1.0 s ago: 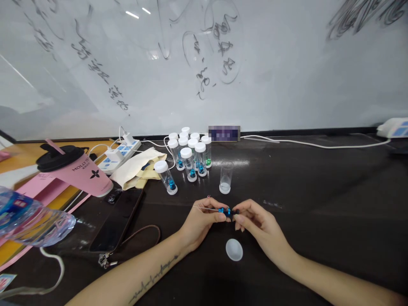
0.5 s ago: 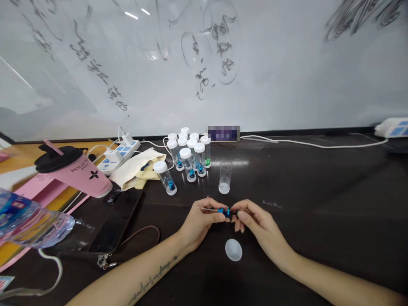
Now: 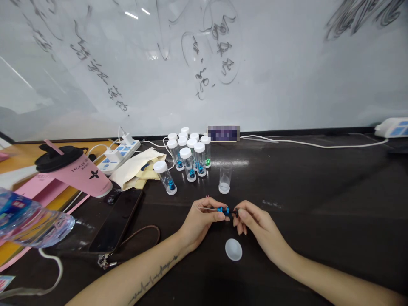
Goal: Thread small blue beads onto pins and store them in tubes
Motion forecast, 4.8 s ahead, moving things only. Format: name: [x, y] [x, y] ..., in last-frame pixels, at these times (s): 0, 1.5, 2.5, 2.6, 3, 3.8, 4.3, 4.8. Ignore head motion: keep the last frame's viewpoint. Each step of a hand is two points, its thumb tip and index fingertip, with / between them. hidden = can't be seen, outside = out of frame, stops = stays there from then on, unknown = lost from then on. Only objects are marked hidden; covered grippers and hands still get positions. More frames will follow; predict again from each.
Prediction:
right hand: [238, 209]/[235, 219] [234, 217]/[233, 212] [233, 218]/[235, 215] [234, 218]/[235, 216] [233, 217]/[235, 217] [233, 219]/[235, 216] [233, 218]/[234, 216] [235, 214]/[237, 224]

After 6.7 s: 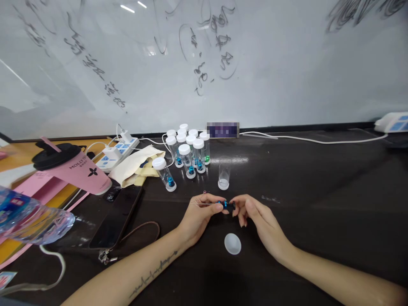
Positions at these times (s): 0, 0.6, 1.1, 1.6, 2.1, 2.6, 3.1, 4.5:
right hand: [245, 199]/[232, 205] [246, 199]/[231, 203] [247, 197]/[231, 201] [246, 198]/[232, 201] [247, 197]/[232, 200] [246, 197]/[232, 202] [247, 197]/[232, 196] [248, 196]/[233, 196]

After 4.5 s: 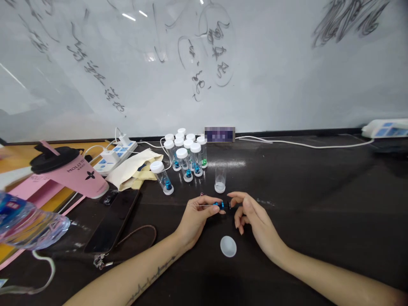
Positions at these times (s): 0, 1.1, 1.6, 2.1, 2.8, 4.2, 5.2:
right hand: [243, 198]/[229, 198] [233, 207]/[233, 224] [232, 207]/[235, 226] [232, 207]/[228, 210] [232, 206]/[233, 221] [232, 204]/[227, 206] [236, 201]/[225, 201]

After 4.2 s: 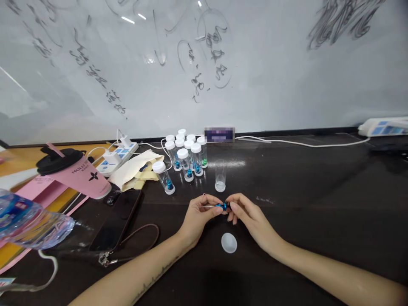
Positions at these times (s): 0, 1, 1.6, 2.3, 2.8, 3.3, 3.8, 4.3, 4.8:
right hand: [232, 203]/[227, 204] [236, 200]/[225, 200] [238, 197]/[225, 197] [241, 198]/[226, 198] [242, 197]/[228, 198] [241, 197]/[227, 201] stops

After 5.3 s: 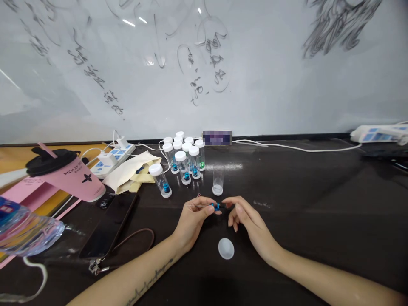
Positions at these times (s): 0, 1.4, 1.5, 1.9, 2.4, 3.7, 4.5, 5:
right hand: [235, 204]/[224, 203] [225, 215]/[223, 207] [225, 215]/[224, 209] [227, 212]/[225, 208] [237, 203]/[225, 202] stops

